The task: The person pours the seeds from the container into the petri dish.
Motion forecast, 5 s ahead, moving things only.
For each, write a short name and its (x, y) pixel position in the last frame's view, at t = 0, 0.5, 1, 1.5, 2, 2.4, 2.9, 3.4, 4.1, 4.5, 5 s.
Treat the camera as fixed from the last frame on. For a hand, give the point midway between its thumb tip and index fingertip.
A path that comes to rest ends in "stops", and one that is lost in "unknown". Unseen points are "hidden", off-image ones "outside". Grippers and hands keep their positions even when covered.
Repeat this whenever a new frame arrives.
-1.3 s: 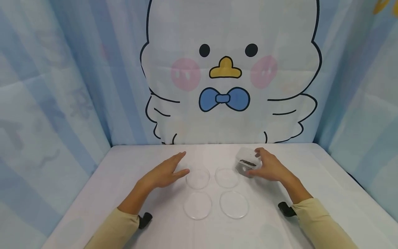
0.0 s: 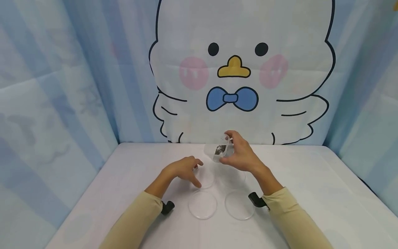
right hand: (223, 146) (224, 146) (223, 148) (221, 150) (218, 153) stops

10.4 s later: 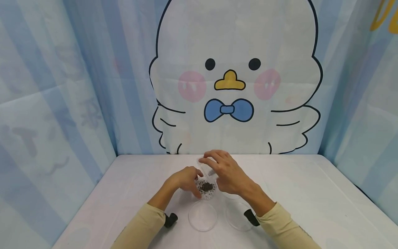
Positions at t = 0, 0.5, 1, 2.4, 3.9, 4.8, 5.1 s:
clear plastic seed container: (208, 168) (208, 168) (209, 169) (245, 162) (247, 167) stops
right hand: (212, 167) (212, 167) (212, 168) (247, 158) (250, 153) (211, 208) (207, 215)

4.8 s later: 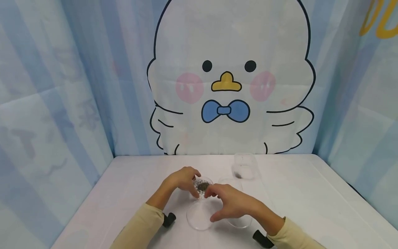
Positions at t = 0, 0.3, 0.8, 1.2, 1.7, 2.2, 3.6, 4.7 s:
clear round petri dish lid: (201, 215) (201, 215) (201, 215) (207, 215) (222, 206) (231, 187) (209, 179) (201, 187)
left hand: (201, 186) (201, 186) (201, 186) (201, 186) (202, 186) (201, 185) (197, 183) (179, 173)
right hand: (209, 207) (205, 214) (206, 214) (211, 211) (223, 196) (230, 180) (209, 175) (197, 189)

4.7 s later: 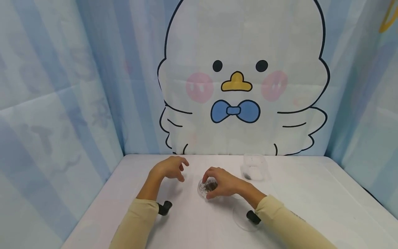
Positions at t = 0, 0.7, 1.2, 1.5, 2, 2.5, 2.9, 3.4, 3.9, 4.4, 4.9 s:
clear plastic seed container: (254, 168) (254, 168) (254, 168) (254, 168) (259, 168) (266, 162) (264, 162) (262, 166) (260, 167) (257, 167) (255, 168)
left hand: (188, 173) (203, 173) (232, 177) (241, 182) (239, 184) stops
right hand: (206, 189) (223, 171) (251, 155) (260, 162) (262, 163) (268, 159) (264, 161) (260, 164) (258, 164) (256, 165) (254, 166)

